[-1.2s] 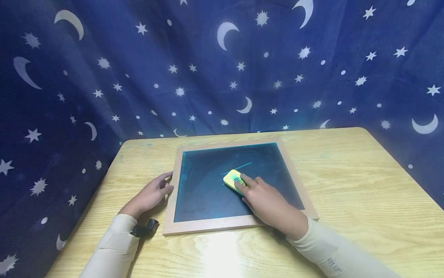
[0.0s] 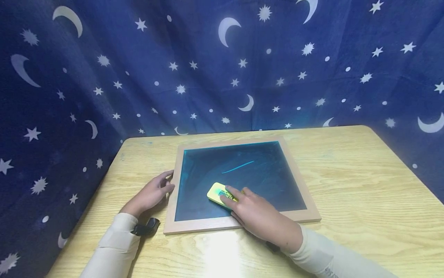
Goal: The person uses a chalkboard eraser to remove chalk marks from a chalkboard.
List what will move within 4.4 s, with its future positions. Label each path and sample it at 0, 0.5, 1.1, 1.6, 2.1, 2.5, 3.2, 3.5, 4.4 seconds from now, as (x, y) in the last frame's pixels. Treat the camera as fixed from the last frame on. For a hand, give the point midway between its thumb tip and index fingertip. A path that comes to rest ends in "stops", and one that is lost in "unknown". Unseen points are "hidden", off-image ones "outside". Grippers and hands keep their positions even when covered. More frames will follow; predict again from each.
yellow chalkboard eraser: (223, 196) (238, 181) (252, 168) (269, 161) (267, 160) (258, 163) (239, 178) (231, 187) (244, 172)
right hand: (227, 206) (242, 190) (257, 176) (272, 167) (272, 166) (263, 169) (245, 186) (237, 194) (249, 180)

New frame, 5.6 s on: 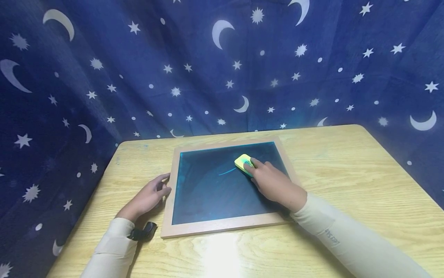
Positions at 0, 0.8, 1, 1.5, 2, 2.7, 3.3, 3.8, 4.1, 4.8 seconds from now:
yellow chalkboard eraser: (246, 165) (219, 192) (215, 198) (216, 197) (225, 179) (256, 167) (248, 170) (234, 186) (243, 191) (292, 179)
right hand: (250, 173) (224, 201) (220, 206) (220, 203) (230, 185) (260, 174) (254, 177) (242, 193) (250, 201) (300, 190)

